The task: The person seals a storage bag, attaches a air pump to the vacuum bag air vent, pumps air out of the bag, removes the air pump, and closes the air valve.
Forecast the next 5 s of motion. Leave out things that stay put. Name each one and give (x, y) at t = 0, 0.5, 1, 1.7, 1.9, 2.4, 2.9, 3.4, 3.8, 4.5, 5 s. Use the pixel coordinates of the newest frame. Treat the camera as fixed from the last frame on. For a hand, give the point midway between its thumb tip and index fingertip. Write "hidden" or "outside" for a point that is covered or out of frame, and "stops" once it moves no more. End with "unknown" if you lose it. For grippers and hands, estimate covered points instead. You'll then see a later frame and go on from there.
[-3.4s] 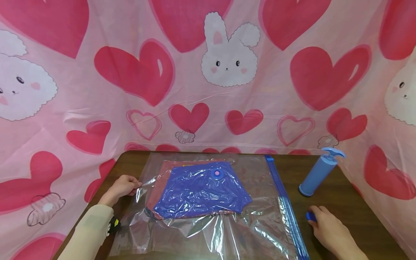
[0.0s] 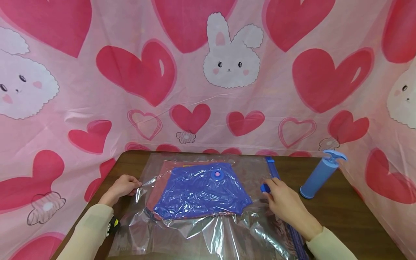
small round blue valve cap: (265, 188) (254, 182) (239, 177) (226, 173) (222, 172) (218, 172) stops
right hand: (266, 191) (254, 185) (238, 180) (224, 176) (221, 176) (216, 175) stops

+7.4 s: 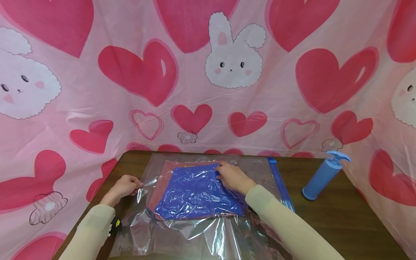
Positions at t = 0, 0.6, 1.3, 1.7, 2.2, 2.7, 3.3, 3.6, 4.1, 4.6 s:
right hand: (216, 176) (216, 177) (217, 177) (216, 174) (218, 176) (219, 179) (218, 179) (226, 181) (254, 207) (272, 226)

